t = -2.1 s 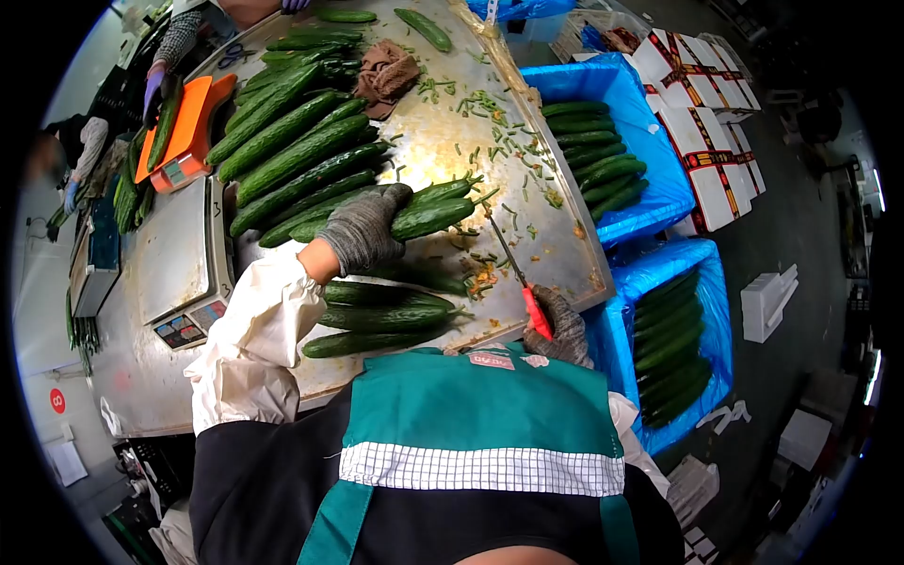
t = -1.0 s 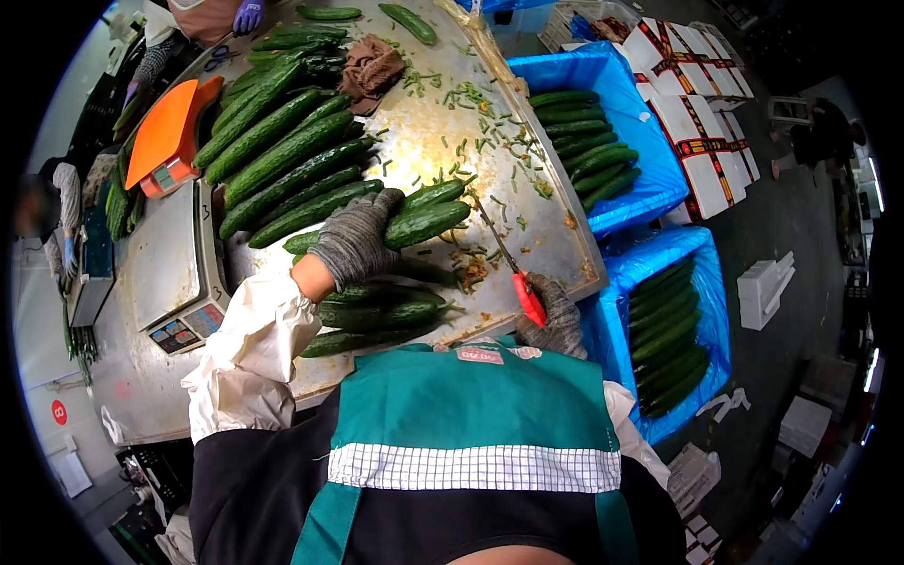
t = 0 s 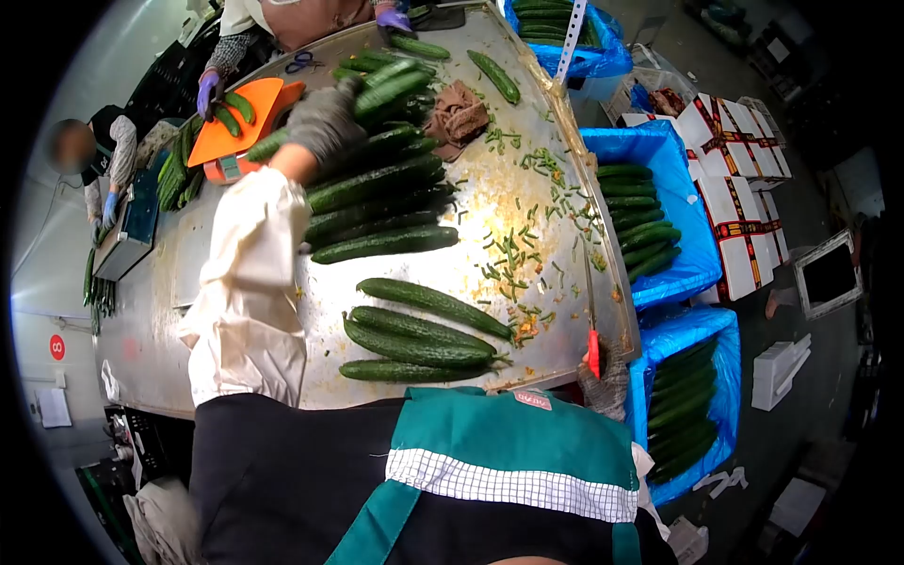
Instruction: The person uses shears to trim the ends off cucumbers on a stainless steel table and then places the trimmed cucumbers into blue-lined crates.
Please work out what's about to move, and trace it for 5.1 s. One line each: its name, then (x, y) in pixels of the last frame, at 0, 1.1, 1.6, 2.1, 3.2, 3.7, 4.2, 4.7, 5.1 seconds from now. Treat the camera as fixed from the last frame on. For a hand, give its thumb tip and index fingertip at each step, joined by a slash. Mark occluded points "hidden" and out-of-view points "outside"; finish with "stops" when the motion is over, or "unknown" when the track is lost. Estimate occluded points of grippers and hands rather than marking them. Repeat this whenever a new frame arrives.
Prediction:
red-handled shears: (592, 328) (582, 331) (586, 326) (597, 347) (593, 357) (589, 338) (565, 338) stops
bunch of green cucumbers: (346, 113) (363, 95) (343, 113) stops
bunch of three green cucumbers: (417, 346) (417, 346) (417, 346) (417, 346) (425, 342) (433, 336) (446, 298) (457, 301) (457, 302)
left hand: (358, 126)/(360, 85) (377, 89)/(363, 82) (383, 123)/(370, 102) (407, 381)/(409, 311) (422, 382)/(463, 328) (444, 377)/(447, 293) (463, 338)/(461, 240) (473, 339)/(474, 245) (476, 341)/(476, 246)
right hand: (579, 366)/(593, 340) (569, 359)/(585, 325) (570, 348)/(584, 313) (585, 387)/(602, 353) (579, 400)/(596, 366) (577, 380)/(592, 347) (567, 379)/(577, 340) (569, 366)/(574, 338) (570, 367)/(571, 340)

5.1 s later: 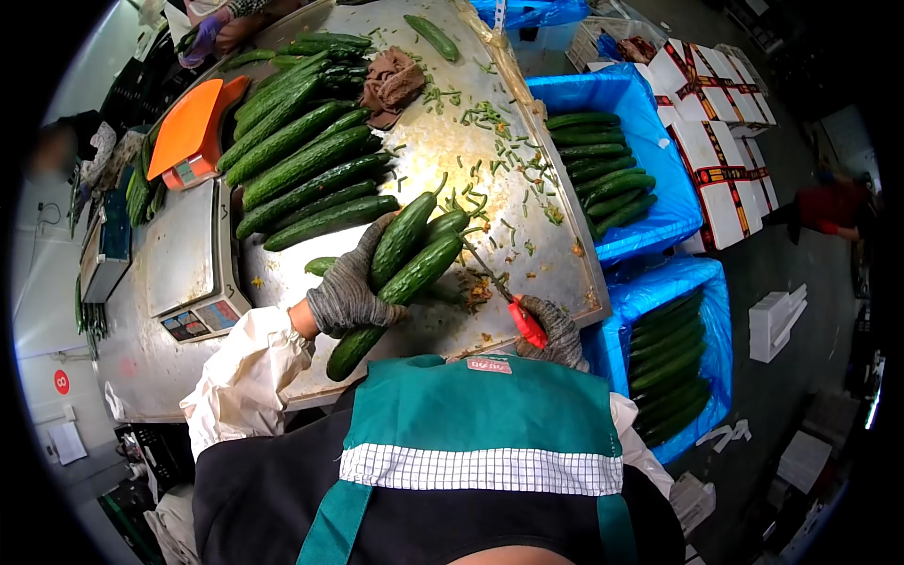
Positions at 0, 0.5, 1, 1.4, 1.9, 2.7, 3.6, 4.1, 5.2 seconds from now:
red-handled shears: (511, 299) (514, 302) (527, 293) (521, 292) (527, 289) (523, 294) (538, 283) (548, 257) (536, 245)
bunch of three green cucumbers: (397, 273) (397, 272) (396, 271) (401, 278) (403, 288) (407, 296) (371, 179) (402, 175) (408, 179)
right hand: (524, 332)/(522, 303) (522, 336)/(525, 304) (532, 331)/(543, 295) (530, 332)/(537, 296) (538, 327)/(543, 292) (539, 327)/(541, 292) (538, 328)/(543, 292) (540, 302)/(564, 267) (493, 231)/(478, 246)

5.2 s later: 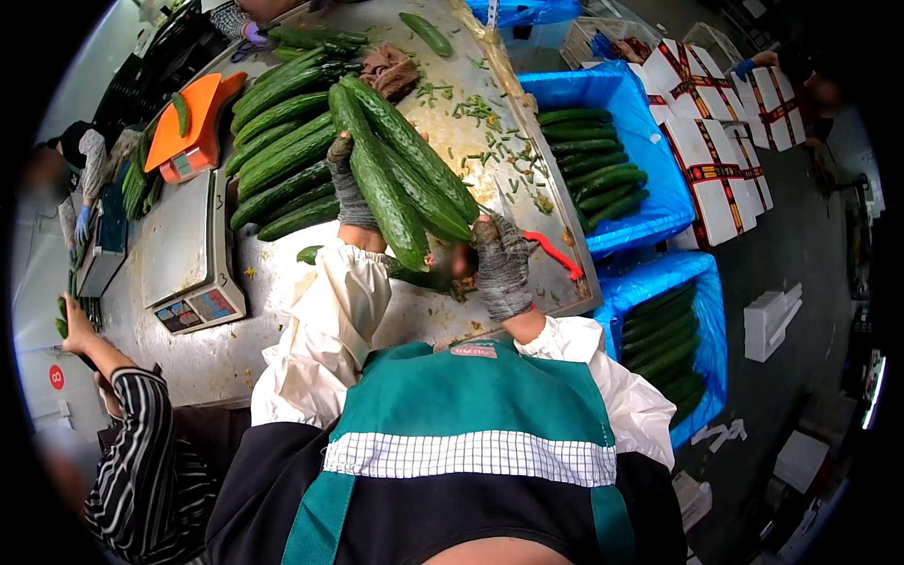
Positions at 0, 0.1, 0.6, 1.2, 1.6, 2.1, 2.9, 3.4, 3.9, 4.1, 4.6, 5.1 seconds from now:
red-handled shears: (531, 236) (531, 236) (531, 236) (531, 236) (531, 236) (531, 236) (531, 236) (531, 236) (531, 236) (518, 232) (527, 233) (515, 271)
bunch of three green cucumbers: (398, 167) (395, 167) (310, 126) (302, 124) (306, 125) (293, 129) stops
single green cucumber: (395, 268) (395, 268) (395, 268) (395, 268) (395, 268) (395, 268) (395, 268) (395, 260) (401, 244) (400, 249) (400, 257) (406, 260)
left hand: (343, 132)/(396, 114) (341, 133)/(393, 117) (283, 106)/(294, 86) (294, 144)/(303, 80) (290, 149)/(300, 83) (297, 167)/(301, 100) (329, 202)/(323, 154) (375, 275)/(388, 231) (388, 265)/(381, 232) (390, 269)/(376, 239) (402, 275)/(388, 244) (407, 278)/(396, 245)
right hand: (481, 215)/(466, 231) (479, 218)/(465, 235) (500, 235)/(494, 247) (475, 270)/(479, 263) (435, 292)/(450, 273) (445, 295)/(458, 281) (447, 300)/(462, 290) (447, 284)/(461, 282) (485, 263)/(491, 232) (495, 274)/(515, 229) (531, 281)/(546, 251) (528, 311)/(537, 283)

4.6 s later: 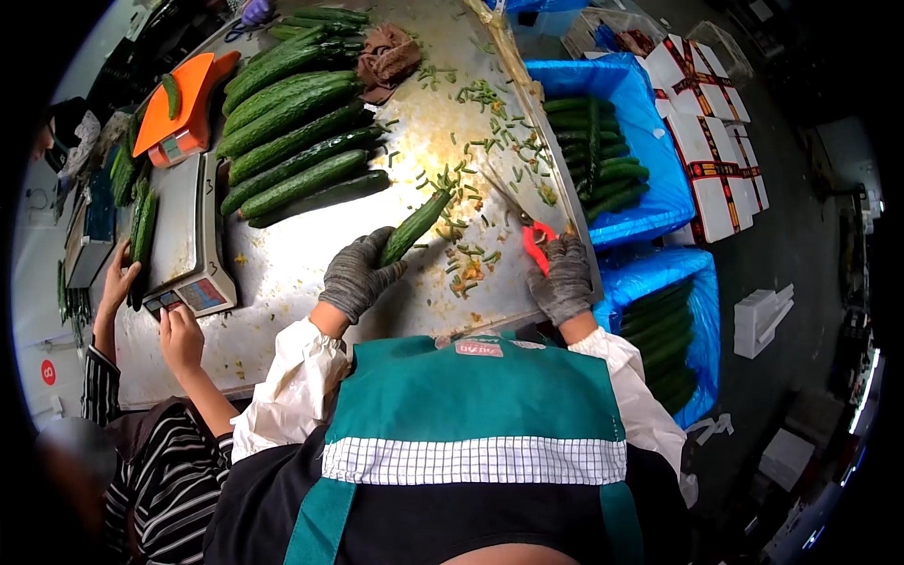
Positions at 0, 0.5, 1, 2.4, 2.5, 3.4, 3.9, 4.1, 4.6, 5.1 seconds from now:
red-handled shears: (528, 223) (516, 262) (516, 264) (515, 220) stops
bunch of long green cucumbers: hidden hidden hidden (675, 402) (675, 402) (677, 398) (669, 396) (666, 394) (668, 394) (711, 376)
left hand: (402, 265)/(388, 232) (407, 268)/(395, 234) (402, 271)/(394, 235) (476, 228)/(492, 200) (549, 257)/(570, 238) (665, 422)/(667, 379) (652, 412)/(665, 367) (645, 407)/(652, 366) (655, 410)/(655, 372) (695, 409)/(707, 364)
right hand: (533, 273)/(549, 243) (531, 305)/(541, 276) (527, 301)/(533, 276) (647, 411)/(643, 407) (646, 431)/(646, 428) (639, 420)/(643, 433) (639, 416)/(632, 429) (647, 413)/(634, 422) (658, 408)/(639, 405) (673, 390)/(669, 381)

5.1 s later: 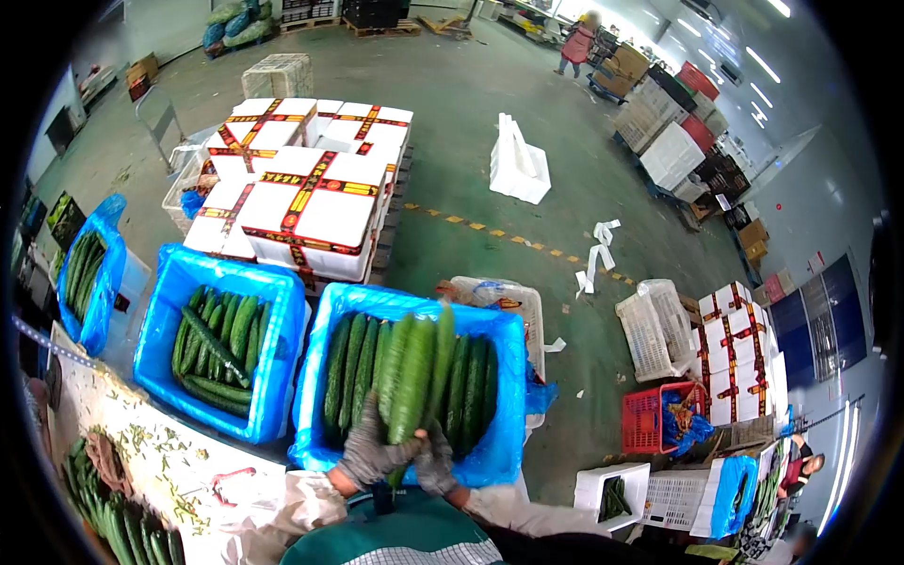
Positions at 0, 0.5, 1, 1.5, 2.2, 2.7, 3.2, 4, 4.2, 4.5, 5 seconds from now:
red-handled shears: (219, 483) (219, 483) (219, 483) (219, 483) (219, 483) (219, 483) (206, 481) (263, 495) (259, 509) (247, 519) (246, 517)
bunch of long green cucumbers: (415, 384) (190, 526) outside (218, 556) (221, 560) outside (220, 562) stops
left hand: (423, 444)/(391, 392) (232, 532)/(215, 530) (229, 554)/(231, 560) outside outside/(202, 538) outside/(203, 553) stops
right hand: (412, 434)/(414, 419) (217, 534)/(211, 512) (226, 560)/(223, 535) (212, 539)/(213, 523) (219, 503)/(216, 484) (246, 513)/(233, 482) (236, 511)/(216, 479) (293, 519)/(276, 500) (290, 530)/(272, 511) (272, 537)/(259, 518) (271, 535)/(258, 519)

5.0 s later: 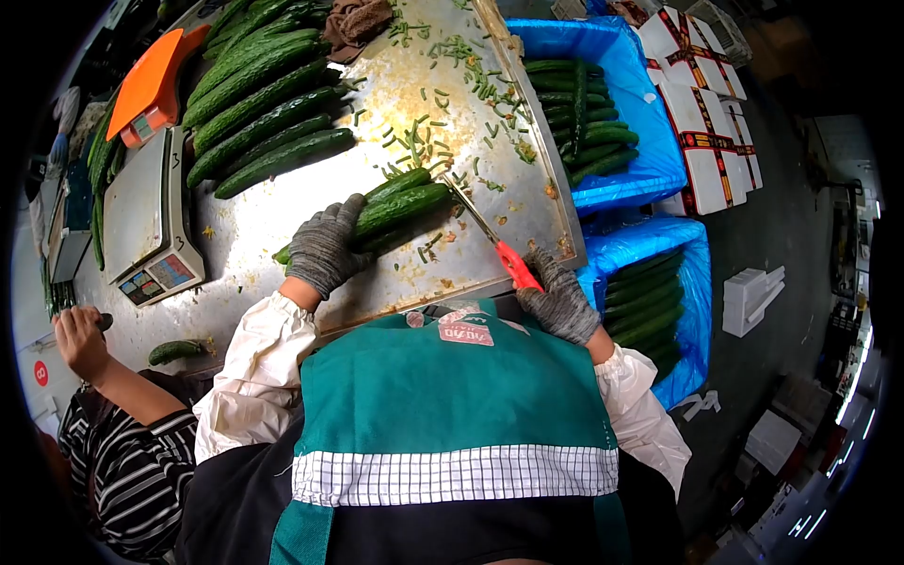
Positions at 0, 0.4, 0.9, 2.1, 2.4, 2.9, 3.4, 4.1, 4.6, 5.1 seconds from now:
red-handled shears: (497, 243) (496, 241) (484, 224) (503, 250) (500, 248) (517, 183) (489, 167) stops
bunch of long green cucumbers: (373, 216) (373, 217) (373, 220) (372, 219) (365, 226) (303, 207) (283, 186) stops
left hand: (365, 255)/(357, 197) (366, 255)/(357, 199) (367, 254)/(356, 201) (366, 253)/(357, 200) (363, 258)/(357, 204) (301, 223)/(297, 180) (275, 210)/(265, 165) (273, 201)/(256, 166) (261, 177)/(249, 152) (250, 145)/(239, 117)
right hand: (518, 292)/(522, 265) (517, 286)/(521, 261) (508, 270)/(511, 244) (522, 292)/(529, 269) (520, 286)/(522, 266) (528, 230)/(542, 200) (496, 211)/(517, 185) (488, 220)/(515, 179) (535, 246)/(561, 216) (634, 385)/(632, 384)

